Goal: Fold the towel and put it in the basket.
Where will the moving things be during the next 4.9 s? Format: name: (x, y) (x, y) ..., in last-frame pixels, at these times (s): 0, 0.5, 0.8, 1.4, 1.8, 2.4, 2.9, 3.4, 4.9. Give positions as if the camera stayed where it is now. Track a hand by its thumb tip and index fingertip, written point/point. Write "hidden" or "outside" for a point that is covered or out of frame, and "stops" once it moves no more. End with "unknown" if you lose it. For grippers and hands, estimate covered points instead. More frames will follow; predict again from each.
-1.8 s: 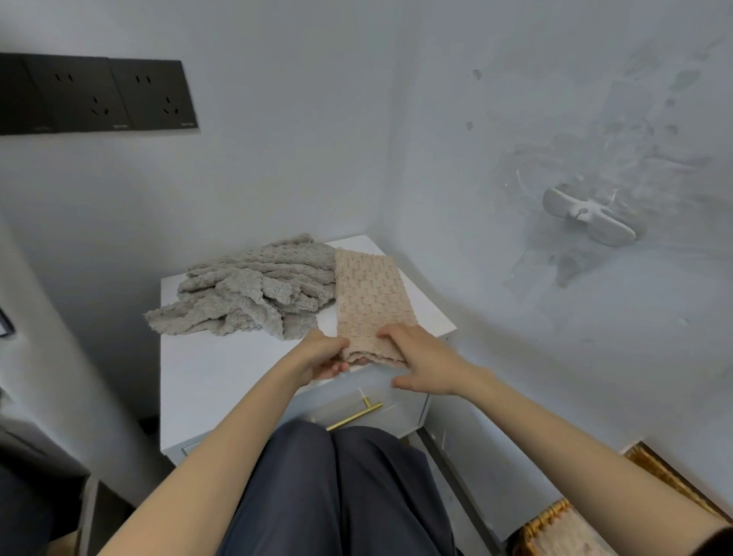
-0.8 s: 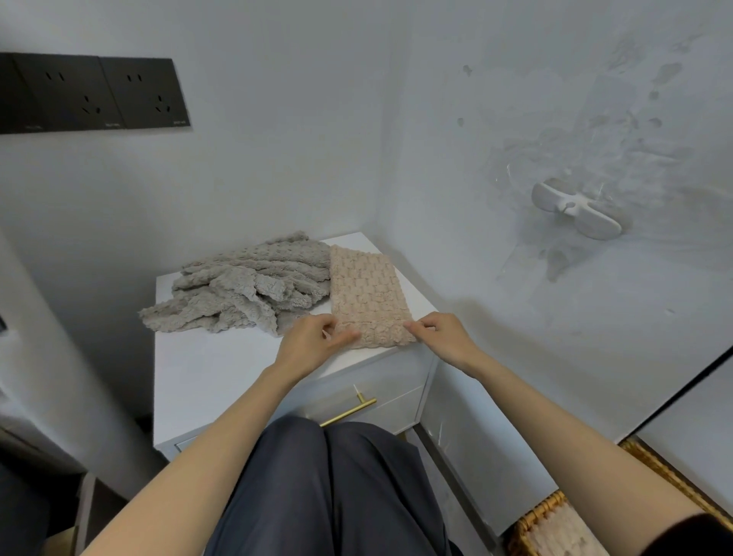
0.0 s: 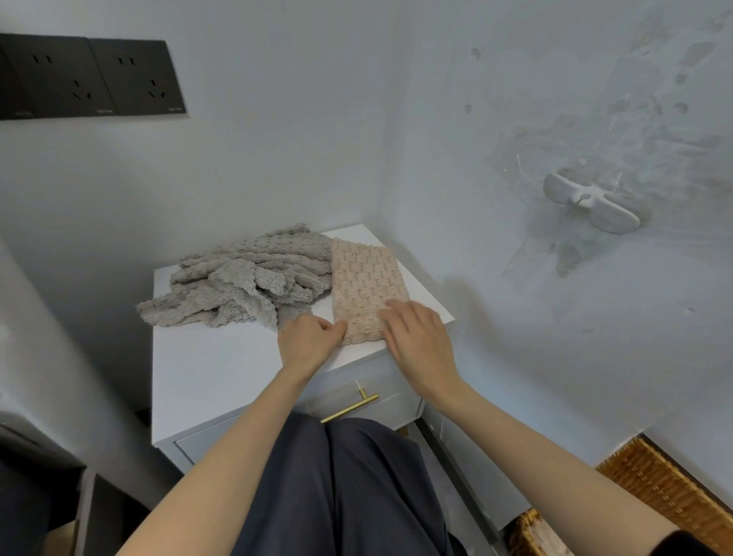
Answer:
beige textured towel: (369, 290) (370, 292) (371, 292) (374, 302) (372, 300) (374, 301) (373, 300) (374, 301) (371, 309)
left hand: (344, 320)/(324, 349) (344, 319)/(337, 319) (345, 328)/(350, 318) (340, 315)/(330, 337) (345, 309)/(328, 335) (346, 312)/(330, 334) (344, 320)/(354, 318) (343, 321)/(346, 318) (348, 307)/(347, 303)
right hand: (390, 330)/(387, 313) (404, 337)/(394, 311) (411, 330)/(391, 310) (407, 313)/(427, 333) (411, 311)/(421, 309) (388, 340)/(377, 316) (412, 333)/(394, 307) (411, 324)/(409, 330) (414, 329)/(389, 299)

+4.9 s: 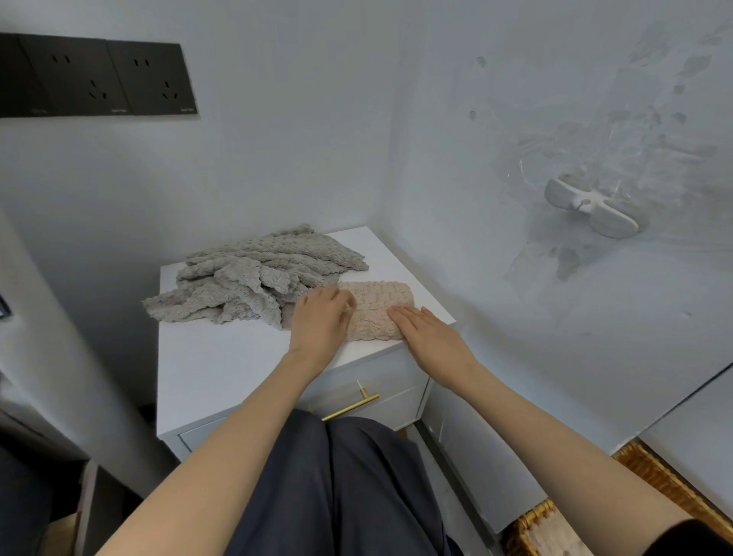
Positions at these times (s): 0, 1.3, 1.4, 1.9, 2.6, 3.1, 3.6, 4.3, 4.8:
beige textured towel: (373, 310) (374, 323) (374, 323) (367, 323) (386, 335) (472, 448) outside outside outside
left hand: (351, 307)/(350, 303) (340, 310)/(322, 334) (340, 315)/(324, 334) (341, 316)/(325, 323) (360, 311)/(355, 313) (430, 376)/(422, 377) (530, 484)/(526, 468) (547, 552)/(557, 549) (540, 547)/(551, 546)
right hand: (415, 330)/(392, 299) (405, 309)/(417, 311) (408, 306)/(413, 293) (378, 315)/(373, 301) (402, 320)/(399, 316) (467, 401)/(474, 405) (569, 531)/(582, 535) outside outside

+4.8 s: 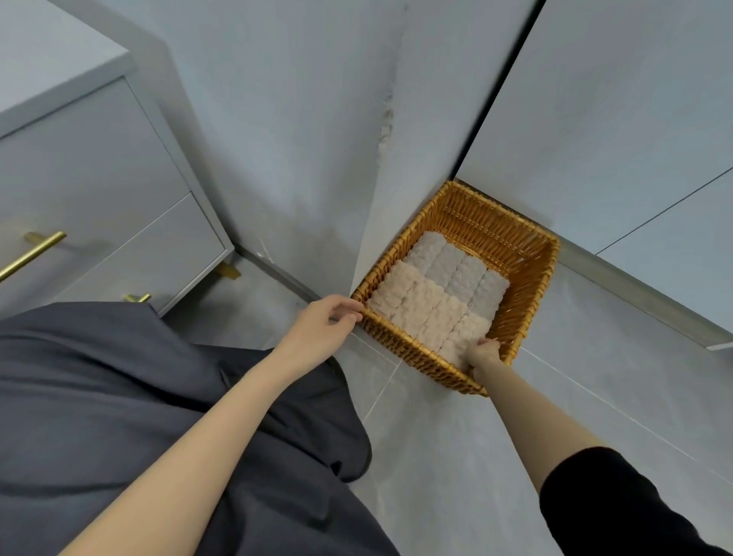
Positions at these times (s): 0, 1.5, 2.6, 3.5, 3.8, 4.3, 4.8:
beige textured towel: (464, 340) (464, 394) hidden hidden hidden hidden hidden
left hand: (353, 311)/(366, 304) (232, 206)/(248, 171) outside unknown
right hand: (472, 346)/(483, 341) (336, 229)/(316, 208) outside unknown

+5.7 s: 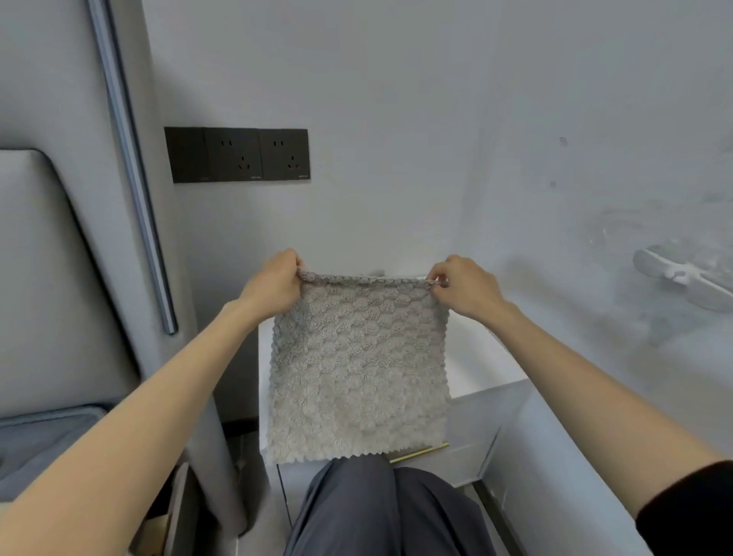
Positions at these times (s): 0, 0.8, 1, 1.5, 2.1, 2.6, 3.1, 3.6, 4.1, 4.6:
grey textured towel: (360, 367) (358, 377) (356, 385) (358, 387) (360, 384) (417, 371) (452, 330) (452, 350) (454, 346) (452, 354)
left hand: (289, 277)/(298, 274) (278, 335)/(283, 335) (270, 373)/(283, 373) (253, 400)/(279, 407) (297, 361)/(279, 354) (360, 373)/(343, 366) (421, 365)/(410, 362) (415, 370)/(402, 363) (420, 375)/(419, 379) (407, 383)/(402, 396)
right hand: (437, 284)/(429, 282) (443, 346)/(441, 343) (445, 392)/(443, 385) (444, 425)/(430, 425) (418, 385)/(437, 388) (488, 345)/(492, 329) (480, 261)/(464, 254) (468, 327)/(456, 327) (469, 402)/(458, 376) (511, 406)/(491, 392)

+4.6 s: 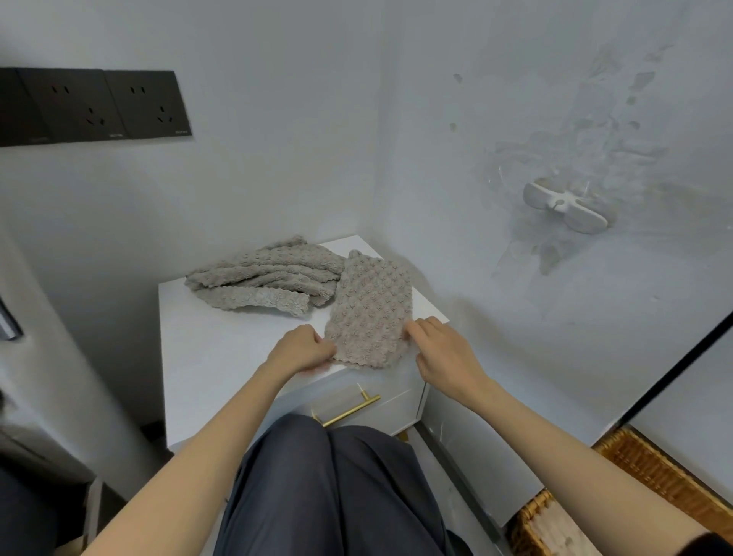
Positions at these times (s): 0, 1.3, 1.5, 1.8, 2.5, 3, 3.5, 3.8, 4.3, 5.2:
grey textured towel: (371, 311) (378, 301) (381, 301) (385, 303) (386, 302) (385, 301) (384, 300) (381, 306) stops
left hand: (330, 347)/(324, 361) (352, 343)/(354, 336) (358, 335)/(351, 340) (358, 320)/(342, 337) (364, 319)/(350, 332) (363, 325)/(370, 323) (352, 333)/(357, 324) (351, 328)/(343, 341) stops
right hand: (430, 351)/(411, 341) (413, 333)/(405, 327) (419, 327)/(416, 334) (421, 316)/(424, 324) (390, 356)/(376, 333) (432, 352)/(405, 326) (425, 332)/(409, 321) (423, 322)/(422, 328) (416, 313)/(423, 321) (397, 345)/(379, 313)

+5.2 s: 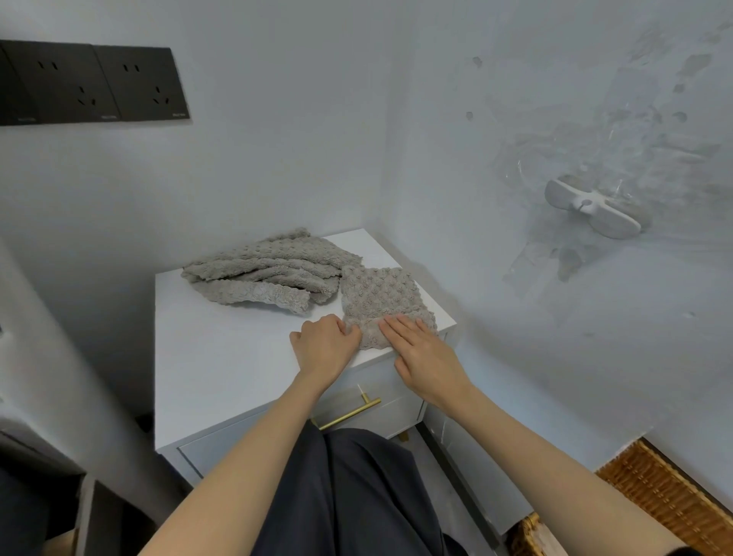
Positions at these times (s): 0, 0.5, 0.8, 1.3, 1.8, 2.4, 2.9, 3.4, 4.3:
grey textured towel: (384, 307) (383, 307) (382, 307) (386, 318) (385, 314) (384, 312) (383, 313) (381, 312) (388, 326)
left hand: (350, 323)/(345, 337) (362, 330)/(366, 326) (360, 339)/(365, 322) (358, 326)/(355, 328) (355, 312)/(340, 330) (354, 311)/(339, 331) (352, 310)/(337, 334) (354, 326)/(360, 309) (353, 314)/(337, 336)
right hand: (401, 348)/(383, 314) (421, 338)/(408, 314) (421, 336)/(407, 317) (421, 328)/(431, 338) (417, 313)/(429, 323) (383, 347)/(369, 317) (406, 341)/(400, 316) (416, 331)/(404, 304) (416, 311)/(426, 323)

